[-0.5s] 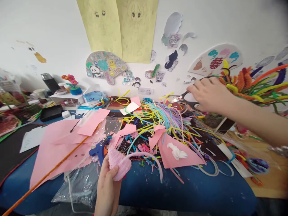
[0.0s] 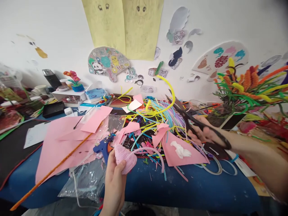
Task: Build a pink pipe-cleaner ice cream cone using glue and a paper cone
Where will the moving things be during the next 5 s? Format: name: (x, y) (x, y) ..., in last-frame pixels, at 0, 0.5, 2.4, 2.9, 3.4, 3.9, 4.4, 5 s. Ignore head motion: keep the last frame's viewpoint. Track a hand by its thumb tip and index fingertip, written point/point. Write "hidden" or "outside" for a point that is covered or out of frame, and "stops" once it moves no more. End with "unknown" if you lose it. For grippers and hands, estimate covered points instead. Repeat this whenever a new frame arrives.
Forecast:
pink pipe-cleaner cone: (125, 158) (123, 150) (132, 153) (131, 156) (131, 159) (132, 160) (132, 159) (138, 160)
black-handled scissors: (187, 116) (175, 151) hidden hidden hidden (151, 181) (152, 181) (168, 143)
pink pipe cleaner: (153, 150) hidden (153, 144) (154, 149) (151, 143) (161, 155) (159, 154) (164, 153)
yellow pipe cleaner: (157, 117) (133, 151) hidden hidden hidden hidden hidden hidden
left hand: (124, 156)/(120, 146) (124, 147)/(119, 140) (133, 154)/(130, 145) (134, 158)/(129, 147) (134, 160)/(129, 148) (134, 161)/(131, 148) (134, 161)/(129, 149) (139, 159)/(133, 149)

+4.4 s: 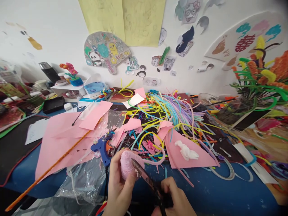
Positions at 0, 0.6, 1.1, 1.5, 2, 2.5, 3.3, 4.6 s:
pink pipe-cleaner cone: (129, 164) (137, 164) (137, 166) (137, 165) (141, 170) (142, 172) (145, 165) (146, 168)
black-handled scissors: (153, 186) (173, 147) stops
pink pipe cleaner: (161, 160) (167, 159) (172, 159) stops
left hand: (131, 166)/(127, 152) (137, 165)/(132, 151) (138, 176)/(137, 153) (136, 176)/(136, 150) (146, 185)/(140, 154) (147, 192)/(147, 156) (145, 172)/(143, 150) (140, 164)/(142, 152)
right hand: (155, 211)/(166, 194) (156, 169)/(151, 165) (149, 179)/(142, 173) (150, 178)/(143, 170) (155, 185)/(146, 184) (158, 181)/(153, 185) (157, 177)/(153, 168) (157, 183)/(148, 176)

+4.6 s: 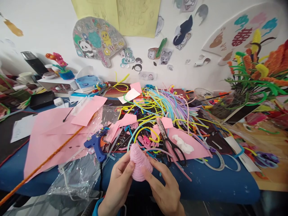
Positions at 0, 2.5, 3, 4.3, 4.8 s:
pink pipe-cleaner cone: (140, 163) (132, 178) (135, 188) (141, 180) (139, 178)
right hand: (151, 177)/(142, 170) (139, 203)/(137, 189) (149, 187)/(144, 185) (139, 174)/(144, 183) (141, 173)/(144, 180)

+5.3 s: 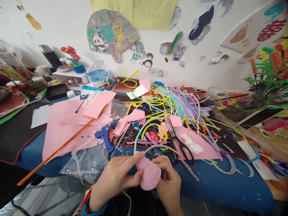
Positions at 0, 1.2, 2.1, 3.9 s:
pink pipe-cleaner cone: (148, 172) (147, 173) (144, 166) (94, 152)
blue hot glue gun: (104, 136) (104, 136) (104, 136) (140, 157)
left hand: (140, 167)/(146, 153) (141, 166)/(135, 137) (140, 162)/(147, 151) (88, 167)/(102, 140)
right hand: (152, 165)/(152, 171) (155, 175)/(153, 174) (154, 172)/(149, 176) (142, 161)/(129, 171)

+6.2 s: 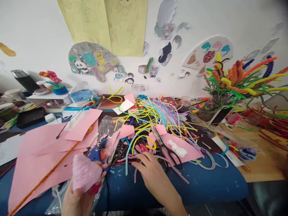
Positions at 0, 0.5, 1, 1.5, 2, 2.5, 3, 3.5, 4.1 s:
pink pipe-cleaner cone: (86, 173) (115, 172) (120, 179) (120, 182) (120, 182) (122, 182) (125, 189) (103, 178) (111, 163)
black-handled scissors: (164, 148) (164, 148) (164, 148) (164, 148) (164, 148) (164, 148) (164, 148) (161, 147) (173, 148)
pink pipe cleaner: (160, 158) (145, 167) (131, 183) (148, 166) (149, 165) (148, 165) (139, 186) (124, 162) (124, 148)
left hand: (81, 182)/(89, 163) (115, 177)/(118, 162) (121, 190)/(124, 166) (118, 193)/(121, 167) (120, 185)/(124, 171) (119, 188)/(125, 169) (120, 190)/(130, 174) (100, 182)/(106, 167) (108, 167)/(108, 155)
right hand: (138, 166)/(130, 163) (148, 167)/(138, 160) (137, 183)/(133, 187) (139, 193)/(129, 187) (142, 196)/(126, 189) (143, 195)/(127, 189) (136, 190)/(128, 199) (161, 158)/(163, 154) (173, 163)/(171, 156)

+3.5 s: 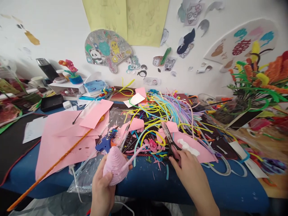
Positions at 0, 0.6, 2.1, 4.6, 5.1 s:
pink pipe-cleaner cone: (116, 166) (123, 153) (126, 149) hidden (133, 161)
black-handled scissors: (171, 144) (186, 147) (210, 124) (153, 181) (182, 149)
pink pipe cleaner: (136, 154) (136, 140) (138, 136) hidden (153, 189)
left hand: (114, 168)/(118, 155) (120, 156)/(119, 144) (121, 153)/(124, 142) unknown
right hand: (171, 155)/(173, 152) (185, 162)/(182, 154) (220, 120)/(202, 127) (151, 191)/(160, 198) (170, 172)/(154, 157)

